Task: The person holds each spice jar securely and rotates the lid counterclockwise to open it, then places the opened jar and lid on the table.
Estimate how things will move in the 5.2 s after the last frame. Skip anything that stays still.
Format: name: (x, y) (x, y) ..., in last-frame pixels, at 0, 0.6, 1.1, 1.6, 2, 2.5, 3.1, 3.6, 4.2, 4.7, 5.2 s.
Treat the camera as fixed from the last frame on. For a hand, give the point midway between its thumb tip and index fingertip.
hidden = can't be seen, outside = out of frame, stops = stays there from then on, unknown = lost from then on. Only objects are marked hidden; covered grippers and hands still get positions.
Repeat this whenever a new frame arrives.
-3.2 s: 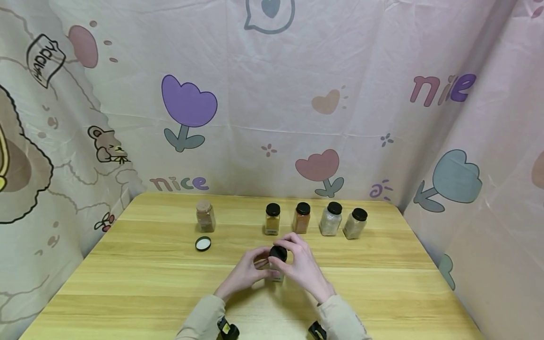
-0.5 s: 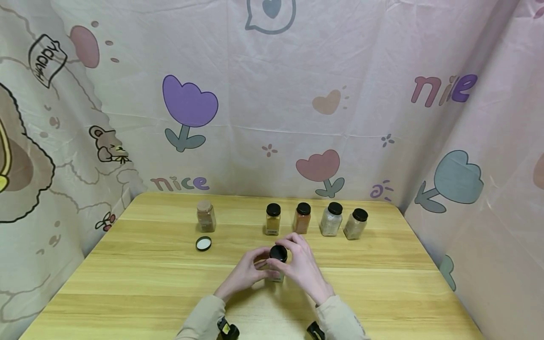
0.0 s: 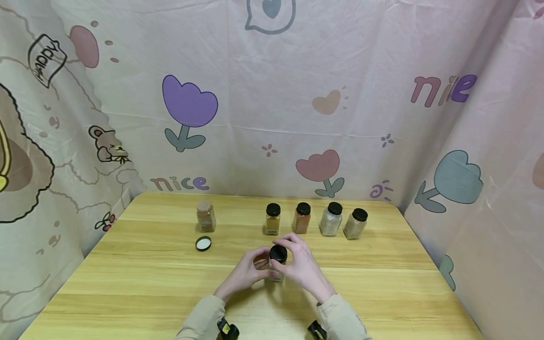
glass jar of gray-beige spice: (277, 270) (276, 270) (276, 270) (276, 270) (277, 268) (275, 266) (260, 251) (244, 234) (238, 221) (236, 217) (236, 216)
black lid of gray-beige spice jar: (278, 254) (278, 253) (279, 254) (278, 255) (281, 252) (286, 245) (284, 247) (276, 250) (264, 251) (255, 248) (248, 242)
left hand: (274, 266) (274, 266) (274, 265) (274, 266) (273, 266) (271, 265) (255, 250) (238, 231) (230, 219) (227, 213) (216, 216)
right hand: (266, 254) (267, 254) (267, 255) (268, 256) (270, 254) (275, 247) (277, 246) (271, 252) (257, 251) (248, 248) (241, 243)

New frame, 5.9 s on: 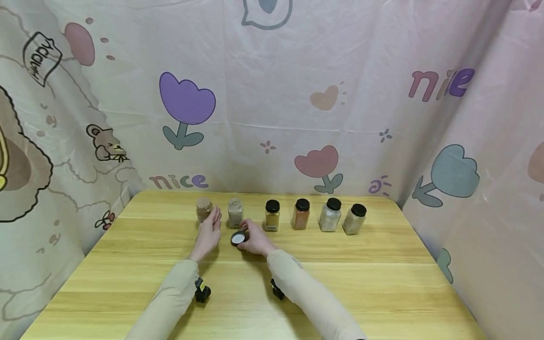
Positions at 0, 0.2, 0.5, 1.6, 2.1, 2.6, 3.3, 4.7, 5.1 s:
glass jar of yellow-brown spice: (272, 220) (272, 220) (272, 220) (272, 220) (272, 220) (272, 220) (272, 220) (275, 242) (276, 253)
black lid of yellow-brown spice jar: (272, 206) (272, 206) (272, 206) (272, 206) (272, 206) (272, 206) (272, 206) (276, 227) (278, 237)
left hand: (211, 214) (211, 214) (211, 213) (218, 207) (235, 209) (252, 213) (264, 213) (272, 239) (274, 250)
right hand: (231, 239) (230, 239) (230, 239) (245, 236) (265, 243) (284, 238) (286, 235) (287, 240) (280, 242)

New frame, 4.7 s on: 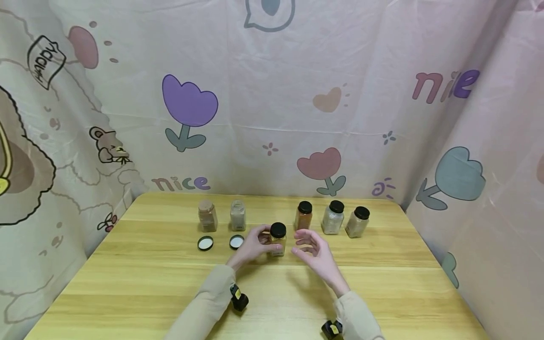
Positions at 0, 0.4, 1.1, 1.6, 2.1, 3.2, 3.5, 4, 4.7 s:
glass jar of yellow-brown spice: (277, 245) (279, 256) (279, 262) stops
black lid of yellow-brown spice jar: (278, 230) (280, 240) (281, 246) stops
left hand: (275, 241) (276, 253) (276, 260) stops
right hand: (289, 243) (283, 245) (271, 249) stops

